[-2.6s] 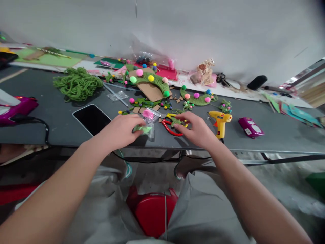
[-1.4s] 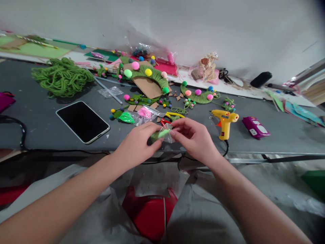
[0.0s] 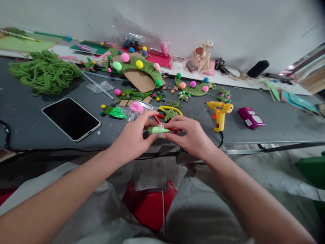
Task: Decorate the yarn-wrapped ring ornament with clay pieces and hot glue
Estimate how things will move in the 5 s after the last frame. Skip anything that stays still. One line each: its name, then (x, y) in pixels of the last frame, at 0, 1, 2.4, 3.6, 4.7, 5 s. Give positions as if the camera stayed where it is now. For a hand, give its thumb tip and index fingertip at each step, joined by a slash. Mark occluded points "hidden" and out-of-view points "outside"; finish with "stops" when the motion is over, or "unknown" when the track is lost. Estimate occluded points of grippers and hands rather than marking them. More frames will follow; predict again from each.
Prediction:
bag of light green clay: (158, 130) (139, 122) (130, 124) stops
larger green yarn star: (171, 115) (171, 115) (173, 114) (162, 130) stops
long translucent glue stick: (97, 85) (97, 85) (97, 85) (97, 85) (75, 50) (104, 26)
left hand: (159, 134)/(159, 116) (136, 128)/(145, 114) (167, 118)/(169, 109) (159, 135)/(161, 126) (97, 74)/(96, 70) (131, 89)/(128, 81)
right hand: (161, 135)/(160, 130) (177, 118)/(175, 118) (188, 116)/(186, 114) (170, 122)/(171, 127) (177, 118)/(173, 120) (175, 117)/(177, 123)

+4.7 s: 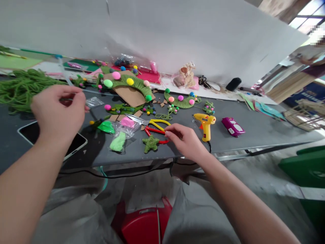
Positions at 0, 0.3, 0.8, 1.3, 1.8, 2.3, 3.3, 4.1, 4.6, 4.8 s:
long translucent glue stick: (66, 73) (96, 59) (229, 141) (289, 148) (272, 145) (265, 140) (260, 124) (240, 148) stops
left hand: (87, 94)/(87, 89) (121, 108)/(118, 100) (179, 127)/(183, 128) (211, 126)/(210, 116) (208, 126)/(209, 119) (208, 126)/(205, 114) (208, 126)/(206, 116) (198, 108)/(189, 117) (150, 124)/(149, 132) (150, 126)/(151, 128)
right hand: (166, 132)/(164, 134) (165, 132)/(167, 137) (191, 122)/(186, 129) (237, 114)/(228, 124) (224, 116)/(223, 126) (214, 114)/(218, 122) (214, 108)/(223, 125) (184, 135)/(181, 135) (162, 130)/(160, 130) (157, 133)/(159, 134)

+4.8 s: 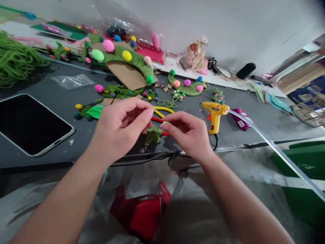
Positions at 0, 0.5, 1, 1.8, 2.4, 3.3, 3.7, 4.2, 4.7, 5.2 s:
long translucent glue stick: (277, 149) (277, 149) (277, 149) (277, 149) (279, 150) (248, 135) (228, 126) (219, 128) (207, 132) (206, 128)
yellow hot glue gun: (216, 111) (216, 111) (216, 111) (216, 111) (214, 108) (201, 120) (191, 129) (189, 133) (173, 137) (172, 136)
small light green clay ball: (165, 123) (167, 119) hidden hidden hidden hidden hidden (134, 140) stops
left hand: (152, 113)/(154, 116) (153, 122)/(157, 114) (152, 128)/(160, 112) (165, 122)/(164, 118) (154, 111)/(152, 118) (145, 125)/(148, 125) (151, 139)/(150, 141) (131, 141)/(135, 138) (127, 140)/(134, 136) (129, 138)/(134, 138)
right hand: (162, 123)/(164, 125) (164, 123)/(163, 120) (170, 120)/(170, 122) (167, 135)/(168, 124) (207, 116)/(214, 122) unknown

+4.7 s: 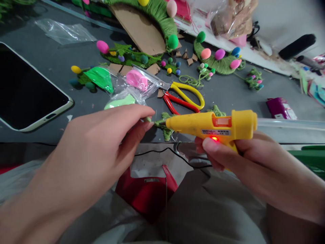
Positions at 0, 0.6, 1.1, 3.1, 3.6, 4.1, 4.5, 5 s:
bag of light green clay: (122, 102) (122, 102) (122, 102) (122, 102) (123, 104) (138, 112) stops
bag of pink clay: (137, 80) (137, 80) (137, 80) (137, 80) (137, 80) (137, 80) (140, 81) (182, 86)
long translucent glue stick: (292, 125) (283, 117) (280, 118) hidden outside outside outside outside
yellow hot glue gun: (215, 127) (210, 123) (209, 123) hidden (286, 92) (257, 85) (265, 85) (265, 85)
small light green clay ball: (148, 119) (150, 122) (147, 121) (158, 123) stops

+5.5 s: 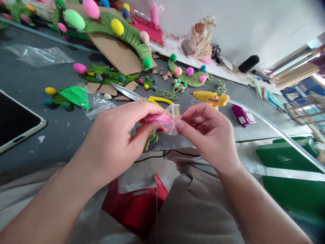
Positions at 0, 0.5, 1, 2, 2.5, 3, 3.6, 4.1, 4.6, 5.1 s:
bag of pink clay: (160, 120) (164, 122) (161, 122) (165, 122) (165, 128) (166, 129) (165, 126) (164, 126) (157, 122) (160, 125)
left hand: (158, 122)/(164, 118) (163, 124)/(167, 119) (156, 121)/(163, 114) (163, 128)/(167, 115) (170, 132)/(170, 123) (170, 135)/(177, 127) (169, 130)/(172, 125) (167, 130)/(172, 125) (160, 125)/(162, 118) (161, 127)/(165, 121)
right hand: (177, 124)/(184, 120) (177, 128)/(174, 124) (177, 127)/(178, 126) (180, 129)/(177, 132) (171, 140)/(172, 128) (169, 142)/(171, 129) (181, 126)/(180, 125) (176, 132)/(176, 128) (183, 122)/(180, 113) (183, 125)/(186, 121)

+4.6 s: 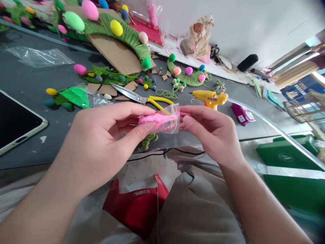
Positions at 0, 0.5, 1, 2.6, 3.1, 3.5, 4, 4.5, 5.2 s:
bag of pink clay: (156, 121) (160, 124) (159, 122) hidden (99, 98) stops
small pink clay piece: hidden hidden (189, 120) (182, 116) (173, 128) (169, 132) (173, 130) (162, 133) (143, 105)
right hand: (183, 121)/(180, 112) (183, 123)/(185, 119) (181, 129)/(177, 116) (181, 121)/(180, 121) (169, 135)/(169, 124) (170, 144)/(165, 124) (169, 138)/(172, 133) (164, 144)/(160, 134) (182, 128)/(183, 106)

